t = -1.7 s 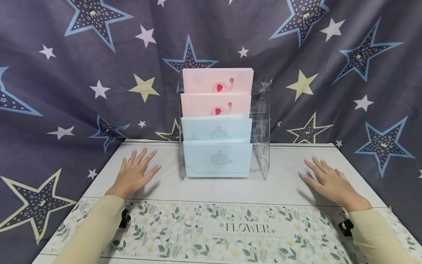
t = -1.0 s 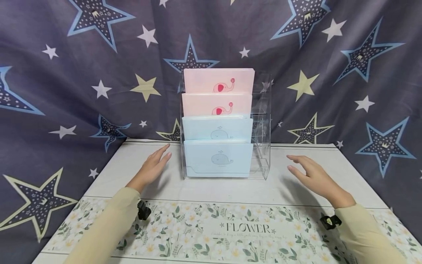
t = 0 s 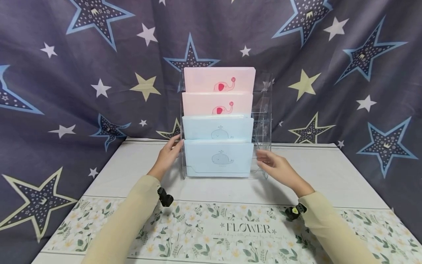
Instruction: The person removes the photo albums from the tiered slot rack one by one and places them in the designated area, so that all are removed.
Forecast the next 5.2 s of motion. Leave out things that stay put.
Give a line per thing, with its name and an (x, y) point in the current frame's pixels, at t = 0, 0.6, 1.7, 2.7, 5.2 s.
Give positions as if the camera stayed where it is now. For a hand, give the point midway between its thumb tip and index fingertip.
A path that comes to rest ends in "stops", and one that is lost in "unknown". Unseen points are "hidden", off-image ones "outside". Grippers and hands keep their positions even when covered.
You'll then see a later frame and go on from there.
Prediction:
stack of blue whale photo albums: (219, 158) (219, 158) (217, 159) (238, 146) (305, 159)
right hand: (252, 156) (246, 155) (234, 155) (260, 138) (331, 163)

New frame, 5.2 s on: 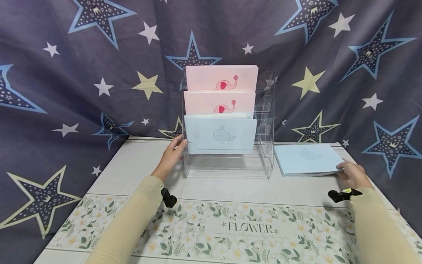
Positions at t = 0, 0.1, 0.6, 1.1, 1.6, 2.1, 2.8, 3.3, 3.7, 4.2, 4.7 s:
right hand: (336, 162) (334, 163) (332, 163) (337, 159) (331, 146) (309, 131) (263, 127) (249, 130) (247, 131) (236, 135) (233, 135)

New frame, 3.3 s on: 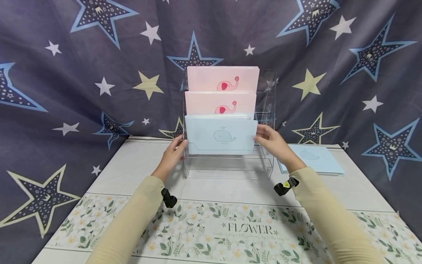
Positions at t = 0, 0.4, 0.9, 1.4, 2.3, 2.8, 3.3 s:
stack of blue whale photo albums: (222, 136) (221, 136) (220, 136) (220, 136) (226, 127) (240, 123) (267, 126)
right hand: (250, 131) (247, 132) (236, 135) (233, 136) (241, 125) (256, 120) (283, 121)

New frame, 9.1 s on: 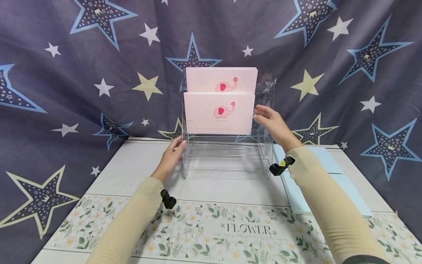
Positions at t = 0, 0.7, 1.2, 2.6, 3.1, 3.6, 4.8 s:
stack of pink elephant photo albums: (219, 114) (219, 114) (219, 114) (230, 103) (241, 105) (248, 123) (262, 187)
right hand: (251, 111) (243, 113) (233, 113) (246, 99) (259, 100) (269, 115) (277, 175)

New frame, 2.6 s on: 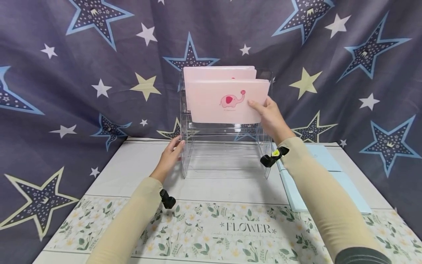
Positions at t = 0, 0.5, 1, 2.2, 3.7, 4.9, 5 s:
stack of pink elephant photo albums: (228, 102) (239, 104) (246, 122) (260, 186) (257, 197) stops
right hand: (244, 98) (256, 99) (267, 114) (276, 174) (281, 188) (285, 178) (285, 174)

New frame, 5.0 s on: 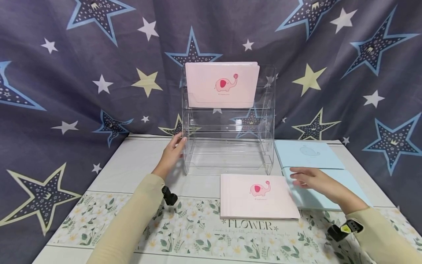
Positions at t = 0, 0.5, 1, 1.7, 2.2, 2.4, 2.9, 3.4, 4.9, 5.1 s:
stack of pink elephant photo albums: (222, 85) (222, 85) (222, 85) (222, 85) (221, 85) (221, 86) (220, 86) (220, 86) (238, 82) (237, 92)
right hand: (287, 171) (279, 139) (264, 106) (254, 78) (250, 78) (245, 83) (238, 85) (236, 83) (258, 78) (257, 86)

